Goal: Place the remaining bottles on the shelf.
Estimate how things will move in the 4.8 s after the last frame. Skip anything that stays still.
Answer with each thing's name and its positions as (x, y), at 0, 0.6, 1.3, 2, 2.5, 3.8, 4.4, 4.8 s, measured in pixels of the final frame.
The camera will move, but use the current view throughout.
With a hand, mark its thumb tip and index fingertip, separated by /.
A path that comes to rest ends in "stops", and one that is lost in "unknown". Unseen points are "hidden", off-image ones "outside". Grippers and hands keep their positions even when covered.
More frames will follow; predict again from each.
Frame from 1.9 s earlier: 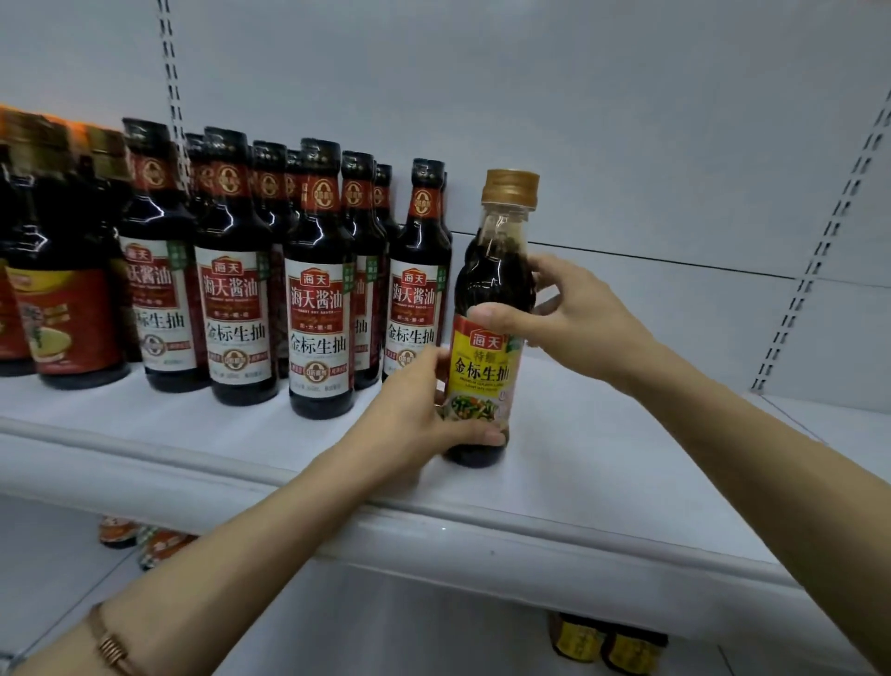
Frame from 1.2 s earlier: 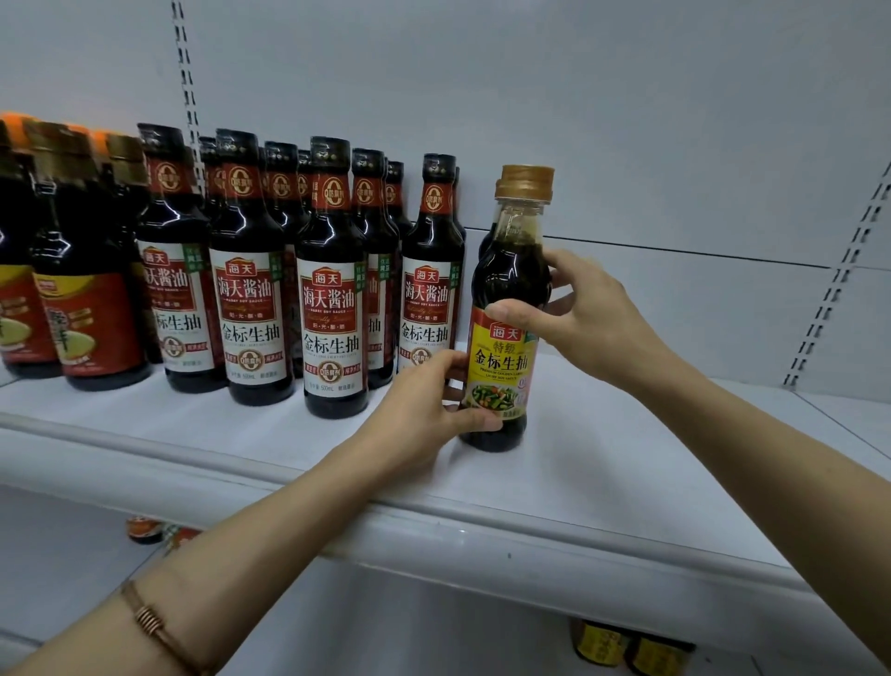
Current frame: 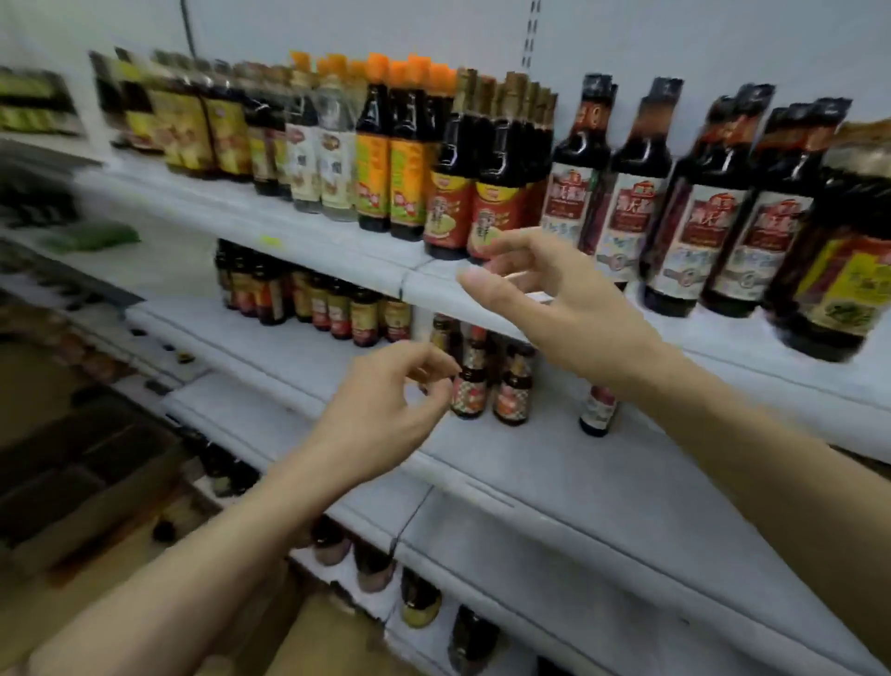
gold-capped soy sauce bottle with yellow label: hidden (163, 538) (163, 538) (163, 538) (163, 538) (165, 533) (121, 472) (104, 368)
left hand: (451, 381)/(462, 377) (14, 371)/(30, 357) outside outside/(12, 361) (60, 456)/(74, 452) (134, 547)/(141, 528) (103, 501)/(119, 467) (84, 390)/(102, 360)
right hand: (471, 263)/(471, 243) outside outside outside/(22, 319) (87, 413)/(106, 415) (146, 532)/(164, 518) (108, 462)/(119, 459) (65, 348)/(91, 350)

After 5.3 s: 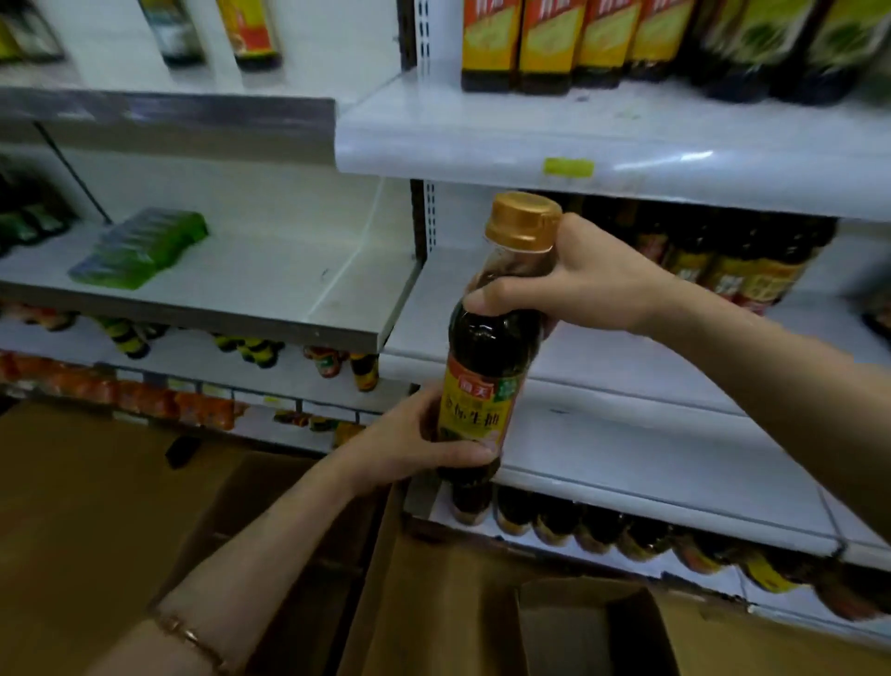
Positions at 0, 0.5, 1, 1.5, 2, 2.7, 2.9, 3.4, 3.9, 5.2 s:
gold-capped soy sauce bottle with yellow label: (493, 346) (688, 272) outside hidden hidden hidden hidden hidden hidden outside
left hand: (490, 454)/(488, 394) (681, 426)/(670, 350) outside unknown
right hand: (467, 300)/(479, 289) (721, 150)/(694, 169) unknown

